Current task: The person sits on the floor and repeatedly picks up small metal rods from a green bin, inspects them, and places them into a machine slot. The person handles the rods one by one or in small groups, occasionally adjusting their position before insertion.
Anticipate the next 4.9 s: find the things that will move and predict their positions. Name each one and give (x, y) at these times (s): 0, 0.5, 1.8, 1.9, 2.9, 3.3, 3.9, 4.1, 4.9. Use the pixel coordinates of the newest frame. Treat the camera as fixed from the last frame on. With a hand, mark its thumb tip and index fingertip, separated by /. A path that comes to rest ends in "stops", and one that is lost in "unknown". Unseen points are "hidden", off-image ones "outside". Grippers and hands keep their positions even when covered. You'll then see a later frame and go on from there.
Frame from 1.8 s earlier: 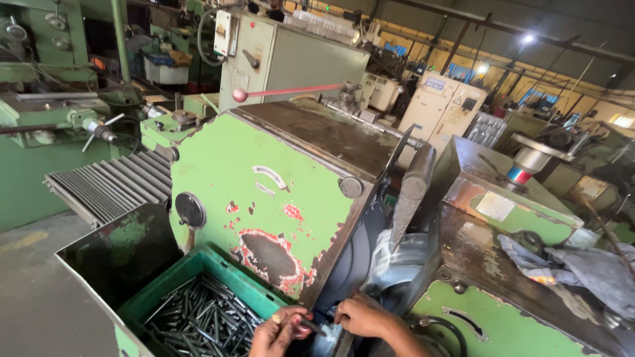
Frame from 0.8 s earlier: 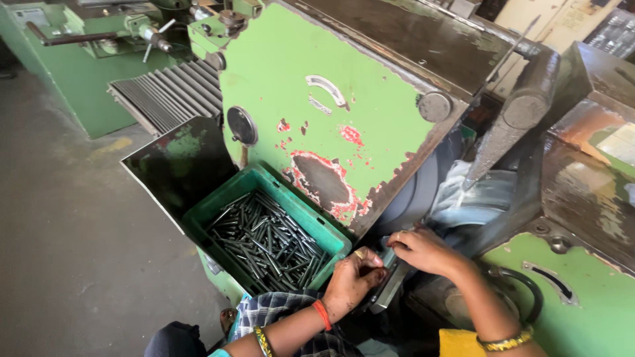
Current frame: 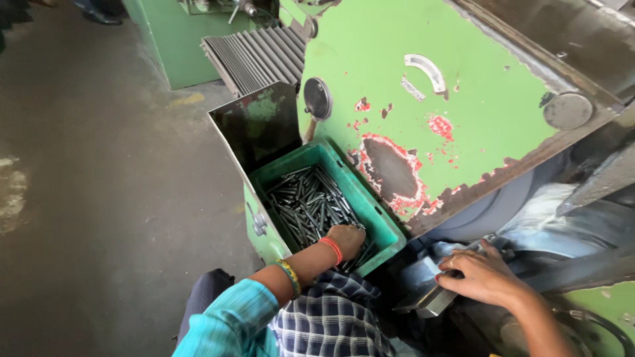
small steel rod: hidden hidden hidden hidden (387, 226) (423, 274) hidden hidden hidden
left hand: (357, 245)/(356, 241) (368, 228)/(364, 222) (410, 277)/(431, 270) (406, 268)/(424, 259) (384, 239)/(390, 221) (412, 280)/(421, 269) (420, 285)/(428, 264) (407, 273)/(416, 253) (353, 235)/(353, 229)
right hand: (441, 281)/(444, 270) (445, 275)/(445, 271) (435, 288)/(444, 278) (434, 285)/(435, 272) (445, 268)/(438, 262) (450, 262)/(442, 260) (438, 283)/(440, 265) (432, 283)/(437, 268) (443, 269)/(441, 263)

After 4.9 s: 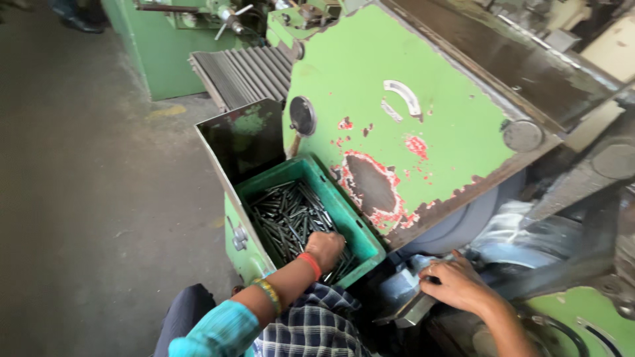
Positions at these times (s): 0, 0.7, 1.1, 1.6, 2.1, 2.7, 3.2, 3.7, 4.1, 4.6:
small steel rod: hidden (406, 289) (420, 292) hidden hidden hidden hidden hidden hidden hidden
left hand: (338, 253)/(338, 247) (394, 296)/(403, 286) (408, 313)/(419, 299) (377, 279)/(384, 264) (321, 249)/(327, 233) (324, 245)/(326, 235) (400, 294)/(406, 287) (405, 294)/(421, 289) (369, 260)/(370, 249) (316, 238)/(319, 230)
right hand: (424, 284)/(422, 279) (429, 276)/(423, 271) (432, 273)/(428, 267) (415, 298)/(419, 283) (422, 286)/(423, 279) (427, 274)/(427, 271) (431, 271)/(427, 267) (418, 297)/(424, 279) (418, 292)/(421, 280) (419, 289)/(421, 278)

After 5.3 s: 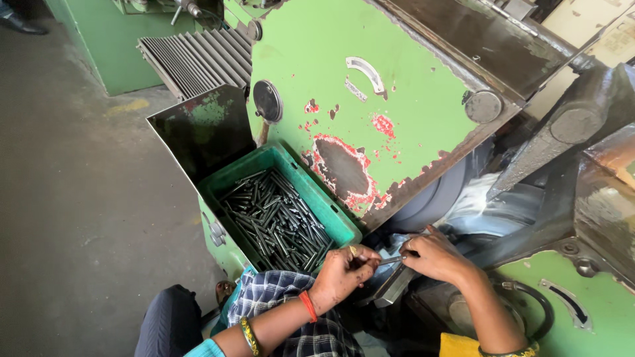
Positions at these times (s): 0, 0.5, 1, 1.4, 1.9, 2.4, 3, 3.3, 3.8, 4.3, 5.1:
small steel rod: (388, 261) (396, 275) hidden hidden hidden hidden hidden hidden hidden hidden hidden
small steel rod: hidden hidden hidden hidden hidden hidden (354, 239) (391, 271) hidden hidden hidden
left hand: (374, 266)/(378, 259) (383, 289)/(390, 276) (374, 279)/(384, 252) (338, 237)/(343, 228) (323, 243)/(322, 241) (319, 238)/(316, 236) (353, 240)/(354, 237) (386, 279)/(387, 265) (385, 273)/(391, 265) (320, 241)/(326, 233) (298, 244)/(301, 240)
right hand: (405, 259)/(405, 254) (407, 253)/(404, 249) (388, 281)/(389, 260) (396, 270)/(398, 257) (400, 267)/(399, 256) (403, 259)/(401, 252) (404, 249)/(402, 247) (407, 247)/(401, 244) (395, 265)/(395, 245) (395, 269)/(396, 258) (401, 263)/(401, 254)

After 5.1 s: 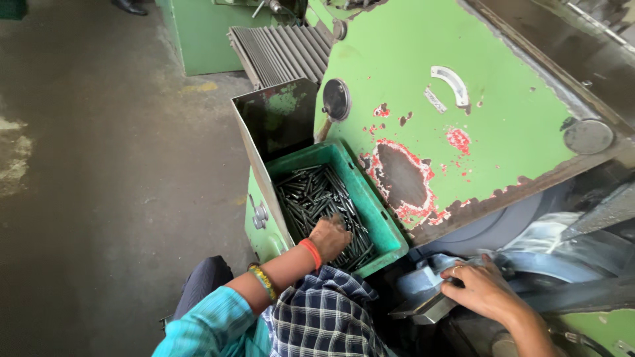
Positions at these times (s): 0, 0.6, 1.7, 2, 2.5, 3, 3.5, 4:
small steel rod: hidden (432, 292) (440, 292) (435, 273) (439, 287) hidden hidden hidden
left hand: (338, 243)/(341, 241) (421, 300)/(426, 287) (431, 304)/(430, 291) (436, 286)/(439, 269) (422, 299)/(431, 290) (438, 278)/(433, 257) (332, 226)/(335, 218) (342, 207)/(347, 197)
right hand: (444, 287)/(444, 278) (450, 281)/(443, 271) (453, 268)/(445, 267) (452, 267)/(447, 265) (456, 266)/(446, 261) (438, 291)/(445, 274) (434, 285)/(436, 271) (446, 280)/(444, 277)

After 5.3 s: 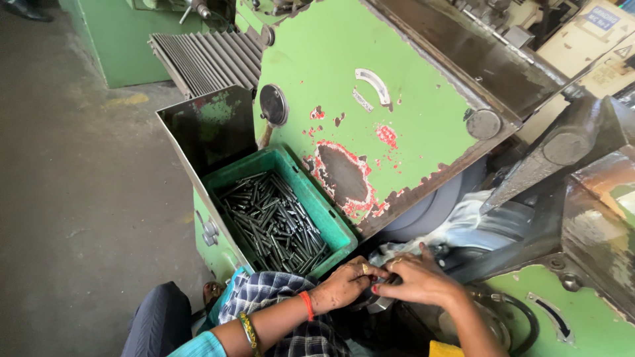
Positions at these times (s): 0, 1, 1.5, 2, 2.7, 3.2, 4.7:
left hand: (369, 281)/(385, 277) (358, 297)/(366, 284) (363, 293)/(368, 284) (362, 287)/(367, 278) (364, 272)/(369, 262) (334, 232)/(329, 213) (303, 231)/(307, 225)
right hand: (380, 292)/(395, 278) (390, 277)/(386, 271) (397, 266)/(389, 260) (400, 257)/(392, 254) (408, 244)/(401, 234) (374, 237)/(368, 223) (335, 228)/(335, 234)

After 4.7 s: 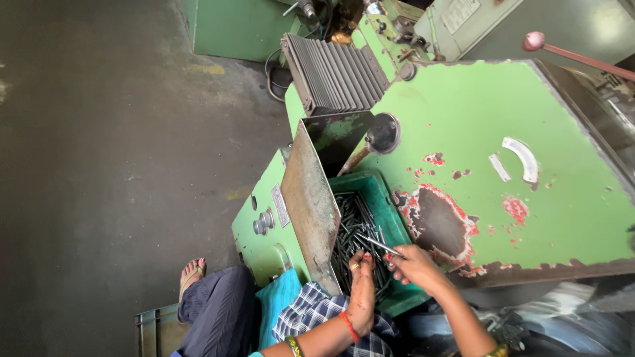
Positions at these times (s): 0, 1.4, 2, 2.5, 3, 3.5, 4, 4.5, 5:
bunch of small steel rods: (365, 256) (375, 296) (371, 285) (368, 275) (376, 293) (387, 303) (379, 298) (378, 293) (375, 285)
small steel rod: hidden hidden hidden hidden hidden hidden hidden (358, 278) (397, 305)
left hand: (365, 252)/(364, 246) (386, 295)/(390, 293) (384, 286)/(386, 281) (366, 267)/(370, 274) (391, 290)/(386, 304) (409, 304)/(399, 311) (396, 296)/(395, 305) (392, 291)/(395, 298) (380, 278)/(386, 286)
right hand: (389, 258)/(386, 263) (329, 244)/(334, 239) (324, 245)/(327, 238) (392, 259)/(388, 258) (347, 261)/(344, 254) (377, 247)/(371, 241) (340, 275)/(337, 256) (362, 273)/(362, 268) (407, 280)/(403, 281)

